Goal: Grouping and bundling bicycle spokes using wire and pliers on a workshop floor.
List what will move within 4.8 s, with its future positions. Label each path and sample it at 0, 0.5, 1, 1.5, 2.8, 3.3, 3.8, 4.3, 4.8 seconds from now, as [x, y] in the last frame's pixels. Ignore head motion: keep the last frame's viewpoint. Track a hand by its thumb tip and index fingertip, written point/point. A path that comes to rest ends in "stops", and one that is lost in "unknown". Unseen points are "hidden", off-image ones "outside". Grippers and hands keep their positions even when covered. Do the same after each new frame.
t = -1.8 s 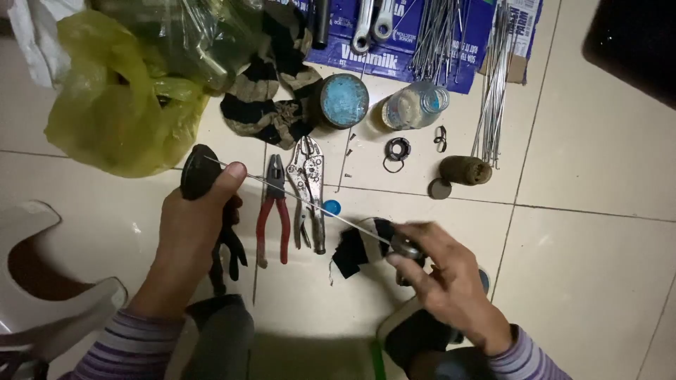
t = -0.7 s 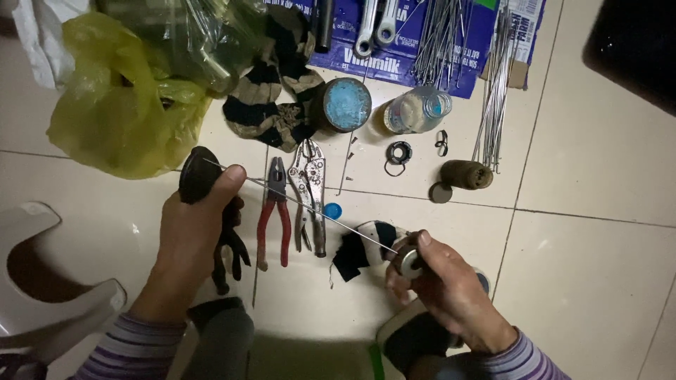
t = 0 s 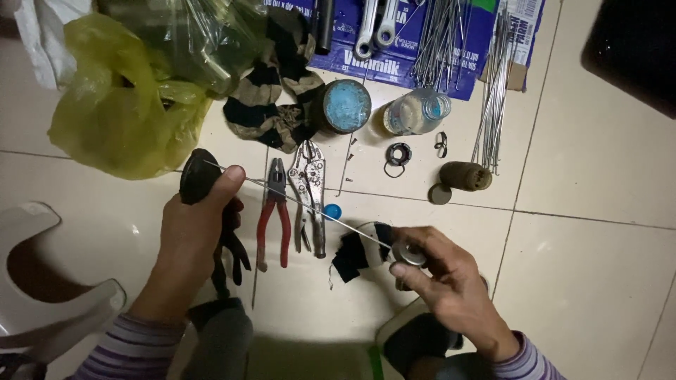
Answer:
round metal spoke wrench: [409, 255] [411, 259] [406, 262] [413, 255] [411, 266] [407, 261] [403, 262] [416, 260] [414, 237]
left hand: [232, 174]/[237, 203] [237, 175]/[240, 197] [231, 174]/[234, 198] [242, 180]/[248, 192] [239, 177]/[244, 194] [240, 176]/[241, 190] [240, 175]/[241, 191] [221, 169]/[222, 195] [226, 172]/[229, 195]
right hand: [393, 269]/[386, 235] [416, 238]/[399, 242] [414, 264]/[391, 268] [411, 240]/[398, 242] [411, 256]/[401, 254] [393, 284]/[391, 249] [406, 262]/[388, 260] [421, 243]/[402, 237] [439, 214]/[402, 229]

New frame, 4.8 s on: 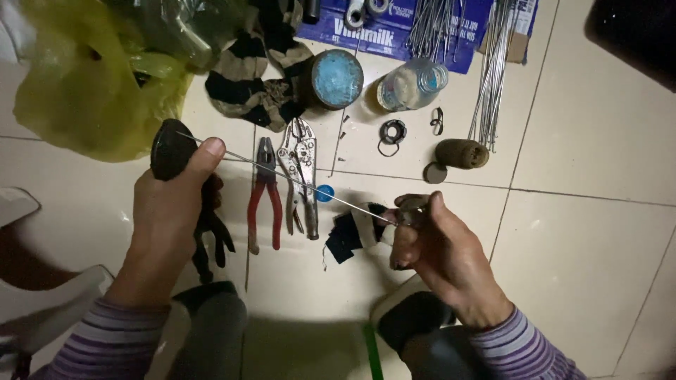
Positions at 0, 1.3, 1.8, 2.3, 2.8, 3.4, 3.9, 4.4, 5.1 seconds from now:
black locking pliers: [191, 197] [196, 201] [196, 201] [198, 203] [200, 209] [195, 208] [193, 205] [185, 194] [190, 197]
single steel spoke: [287, 178] [289, 177] [288, 176] [291, 182] [291, 188] [286, 195] [289, 194] [285, 187] [283, 182]
round metal spoke wrench: [411, 215] [402, 220] [402, 223] [397, 227] [397, 233] [390, 249] [396, 251] [395, 242] [401, 231]
left hand: [208, 147]/[213, 173] [223, 140]/[212, 169] [222, 142]/[214, 170] [225, 145]/[215, 174] [218, 156]/[224, 183] [216, 157]/[223, 178] [213, 158]/[219, 191] [204, 151]/[214, 168] [209, 154]/[220, 165]
right hand: [438, 191]/[399, 207] [422, 199]/[390, 213] [421, 198]/[384, 209] [407, 211]/[385, 209] [381, 241]/[386, 216] [377, 257]/[376, 238] [398, 242]/[381, 236] [377, 266]/[379, 224] [391, 239]/[385, 206]

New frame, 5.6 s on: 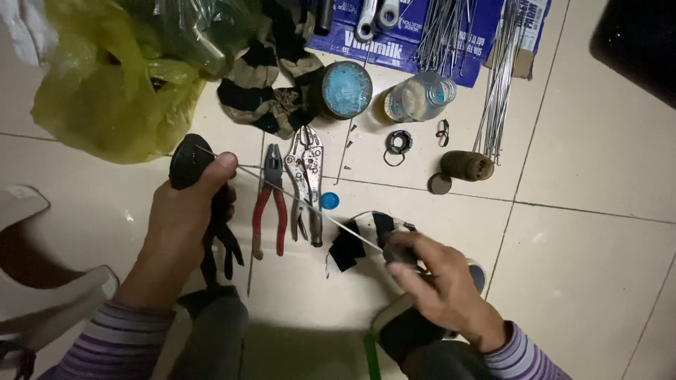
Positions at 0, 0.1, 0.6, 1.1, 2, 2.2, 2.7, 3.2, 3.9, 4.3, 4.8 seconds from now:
black locking pliers: [205, 205] [206, 204] [207, 203] [209, 204] [207, 195] [210, 196] [244, 226] [285, 253] [325, 235] [331, 235] [336, 245]
single steel spoke: [293, 199] [296, 202] [299, 197] [300, 195] [297, 206] [298, 195] [326, 190] [365, 206] [310, 280] [314, 278] [307, 284]
round metal spoke wrench: [398, 254] [402, 256] [407, 253] [413, 253] [406, 268] [404, 249] [404, 225] [404, 206] stops
left hand: [225, 162]/[230, 179] [227, 163]/[233, 180] [230, 163]/[236, 182] [229, 162]/[233, 183] [226, 167]/[238, 171] [229, 166]/[238, 175] [262, 167]/[261, 196] [289, 195]/[293, 199] [300, 204]/[327, 218] [308, 209]/[330, 207] [324, 238]/[338, 240]
right hand: [389, 264]/[382, 245] [415, 239]/[388, 271] [409, 233]/[391, 240] [423, 236]/[397, 245] [415, 236]/[388, 268] [416, 219]/[402, 254] [383, 212]/[392, 209] [347, 272]/[335, 255] [337, 285]/[336, 277] [351, 265]/[354, 280] [356, 279]/[350, 275]

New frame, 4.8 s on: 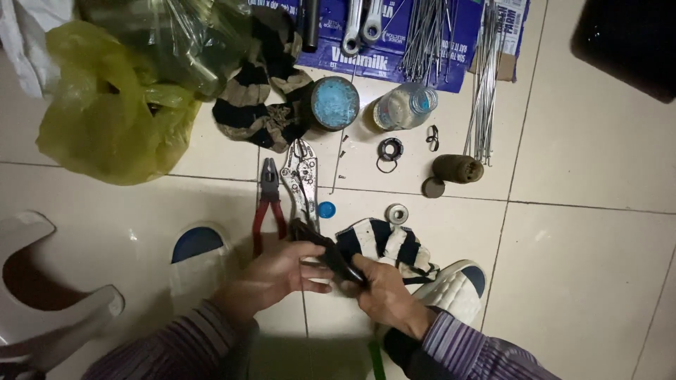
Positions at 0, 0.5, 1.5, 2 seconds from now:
black locking pliers: [331, 255] [330, 254] [340, 248] [329, 238]
single steel spoke: [303, 296] [286, 297] [296, 299] hidden
left hand: [318, 250]/[332, 250] [313, 249]/[328, 252] [316, 240]/[319, 226] [356, 294]/[378, 288]
right hand: [352, 289]/[346, 284] [351, 280]/[359, 263] [344, 270]/[344, 241] [363, 264]/[356, 248]

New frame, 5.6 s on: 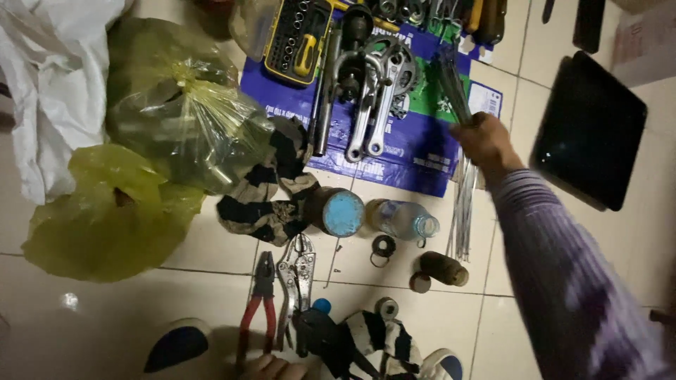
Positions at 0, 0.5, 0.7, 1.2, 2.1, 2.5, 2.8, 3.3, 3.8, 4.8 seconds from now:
large bundle of spokes: [463, 111] [536, 137] [498, 131] [496, 129] outside outside outside outside outside outside
left hand: [301, 366]/[300, 369] [310, 379]/[326, 368] outside/[323, 368] [313, 379]/[320, 368] outside unknown
right hand: [452, 128]/[458, 136] [513, 152]/[513, 142] [483, 136]/[495, 139] [477, 141]/[473, 129] outside outside outside outside outside outside

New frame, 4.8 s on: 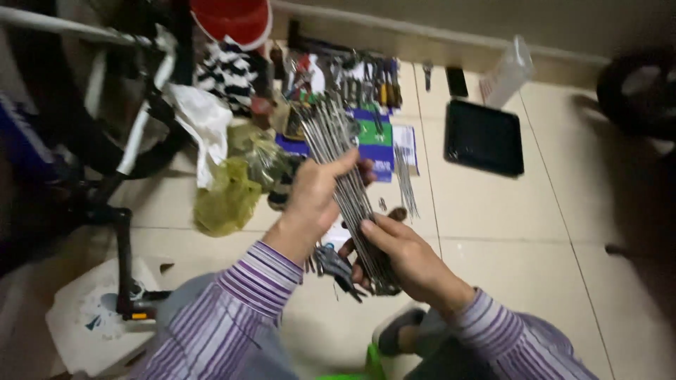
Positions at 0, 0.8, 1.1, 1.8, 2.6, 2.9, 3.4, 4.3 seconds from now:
large bundle of spokes: [350, 193] [341, 184] [338, 180] [365, 166] [403, 160] [405, 161] [401, 163] [393, 160]
small bunch of spokes: hidden hidden hidden hidden [362, 145] [364, 146] [340, 146] [354, 183]
left hand: [355, 147]/[356, 155] [339, 132]/[344, 155] [331, 127]/[347, 142] [353, 131]/[377, 145] [372, 148]/[374, 141] [371, 146]/[378, 145] [358, 138]/[359, 152] [368, 147]/[369, 155]
right hand: [368, 220]/[351, 224] [355, 229]/[353, 238] [372, 220]/[360, 226] [374, 218]/[371, 226] [399, 203]/[390, 207] [404, 200]/[392, 210] [402, 203]/[389, 210] [402, 199]/[385, 214]

